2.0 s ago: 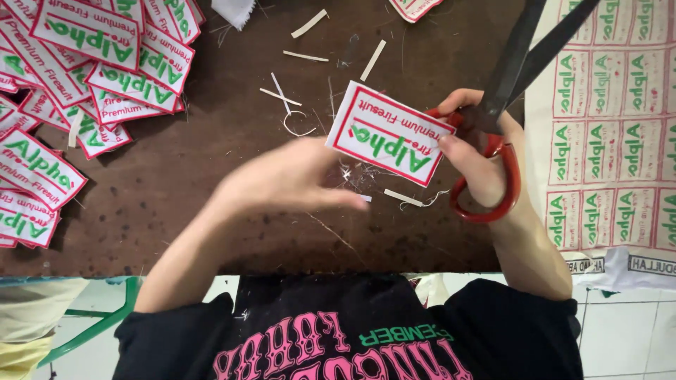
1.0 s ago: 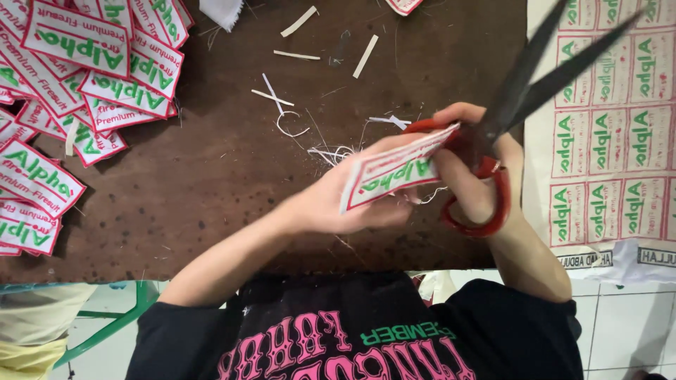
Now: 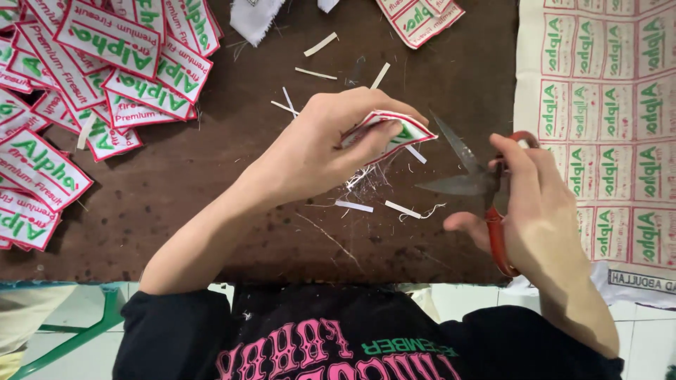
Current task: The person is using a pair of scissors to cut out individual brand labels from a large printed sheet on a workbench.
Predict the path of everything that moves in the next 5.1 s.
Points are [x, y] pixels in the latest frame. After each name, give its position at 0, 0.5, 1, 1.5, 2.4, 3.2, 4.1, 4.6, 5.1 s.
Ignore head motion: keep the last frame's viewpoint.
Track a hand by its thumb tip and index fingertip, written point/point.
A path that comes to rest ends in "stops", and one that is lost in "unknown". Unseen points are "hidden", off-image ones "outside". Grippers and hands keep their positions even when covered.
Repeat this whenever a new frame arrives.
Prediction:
red-handled scissors: [487, 184] [480, 181] [476, 184] [469, 184] [465, 184] [462, 180] [540, 128] [510, 144] [489, 186]
red-bordered Alpha fabric label: [389, 135] [391, 145] [388, 153] [389, 157] [396, 174] [403, 181] [438, 167] [441, 174] [381, 130]
left hand: [397, 127]/[421, 128] [403, 143]/[409, 139] [394, 152]/[411, 154] [396, 158]/[403, 165] [412, 168]/[421, 166] [414, 162]/[394, 178] [395, 145]/[415, 95] [456, 218]/[461, 111] [418, 139]/[439, 110]
right hand: [442, 219]/[498, 140] [434, 228]/[484, 148] [434, 232]/[485, 166] [427, 239]/[479, 157] [422, 231]/[471, 163] [428, 226]/[457, 163] [491, 155]/[487, 117] [467, 163]/[472, 125] [443, 194]/[449, 160]

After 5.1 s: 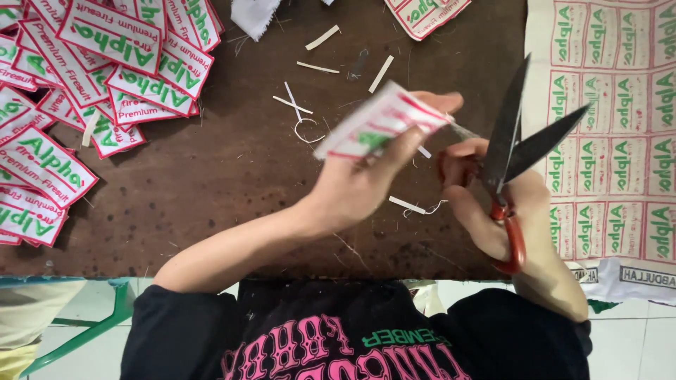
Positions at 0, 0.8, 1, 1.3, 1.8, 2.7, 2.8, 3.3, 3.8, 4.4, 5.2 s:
red-handled scissors: [494, 182] [484, 176] [482, 175] [479, 173] [476, 172] [468, 172] [467, 169] [458, 166] [457, 163] [452, 157] [444, 161]
red-bordered Alpha fabric label: [382, 125] [372, 116] [370, 114] [367, 110] [362, 106] [364, 109] [365, 106] [375, 118] [374, 121] [380, 129] [384, 147]
left hand: [420, 134]/[442, 103] [425, 141]/[428, 132] [417, 136]/[424, 113] [418, 134]/[425, 140] [423, 132]/[423, 138] [411, 131]/[412, 104] [412, 131]/[413, 103] [416, 139]/[417, 127] [406, 128]/[413, 113] [409, 131]/[414, 132] [397, 124]/[389, 129]
right hand: [448, 190]/[454, 155] [431, 218]/[489, 139] [431, 217]/[486, 146] [427, 214]/[484, 145] [430, 206]/[478, 151] [421, 213]/[466, 147] [421, 216]/[463, 146] [425, 226]/[453, 132] [413, 214]/[456, 137] [419, 212]/[447, 135] [409, 202]/[435, 138]

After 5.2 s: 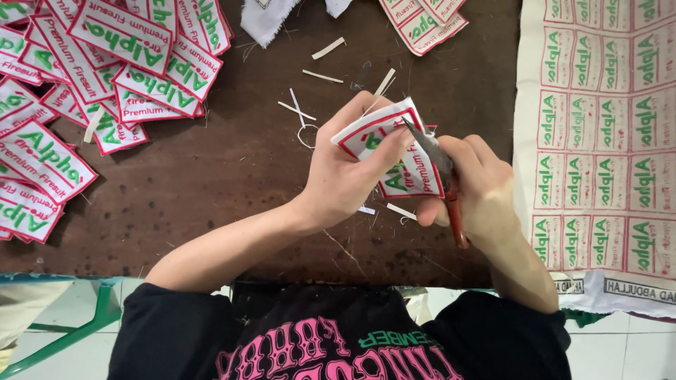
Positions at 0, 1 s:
red-bordered Alpha fabric label: [393, 151] [406, 165]
left hand: [407, 130]/[398, 135] [423, 145]/[415, 150]

